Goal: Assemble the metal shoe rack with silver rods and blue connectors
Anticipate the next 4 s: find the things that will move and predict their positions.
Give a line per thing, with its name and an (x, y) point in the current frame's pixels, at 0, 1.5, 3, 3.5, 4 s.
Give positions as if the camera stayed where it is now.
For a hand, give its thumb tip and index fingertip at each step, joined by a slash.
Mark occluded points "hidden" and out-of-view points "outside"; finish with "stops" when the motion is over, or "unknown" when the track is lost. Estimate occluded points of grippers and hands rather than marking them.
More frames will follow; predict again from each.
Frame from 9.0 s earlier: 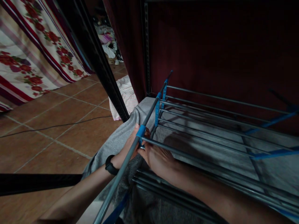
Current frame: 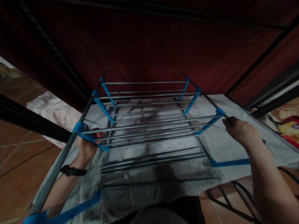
bunch of silver rods: (153, 161) (171, 160) (162, 167) (159, 166) (159, 164)
right hand: (224, 122)/(228, 123) (184, 160)/(176, 156) (179, 171)/(177, 160) (180, 168)/(176, 165) (179, 164)/(174, 162)

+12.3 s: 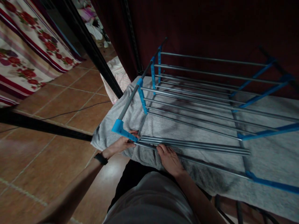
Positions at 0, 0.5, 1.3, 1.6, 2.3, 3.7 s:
metal shoe rack with blue connectors: (191, 105) (187, 99) (190, 104) stops
silver rod: (188, 159) (176, 154) (188, 159) (189, 160) (188, 157) (189, 159)
bunch of silver rods: (192, 145) (184, 141) (197, 139) stops
right hand: (162, 154)/(155, 150) (173, 144)/(171, 139) (160, 152)/(158, 146) (150, 151)/(149, 148) (155, 148)/(146, 140) (155, 150)/(146, 143)

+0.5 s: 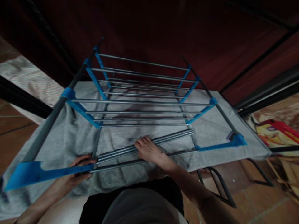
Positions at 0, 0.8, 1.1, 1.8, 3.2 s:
silver rod: (146, 160) (156, 160) stops
bunch of silver rods: (147, 145) (157, 138) stops
left hand: (90, 171)/(93, 161) (91, 176)/(95, 164) (90, 176)/(94, 161) (85, 176)/(90, 168) (88, 175)/(91, 165)
right hand: (139, 152)/(136, 147) (126, 168)/(123, 161) (114, 173)/(112, 170) (119, 166)/(105, 162) (120, 169)/(106, 165)

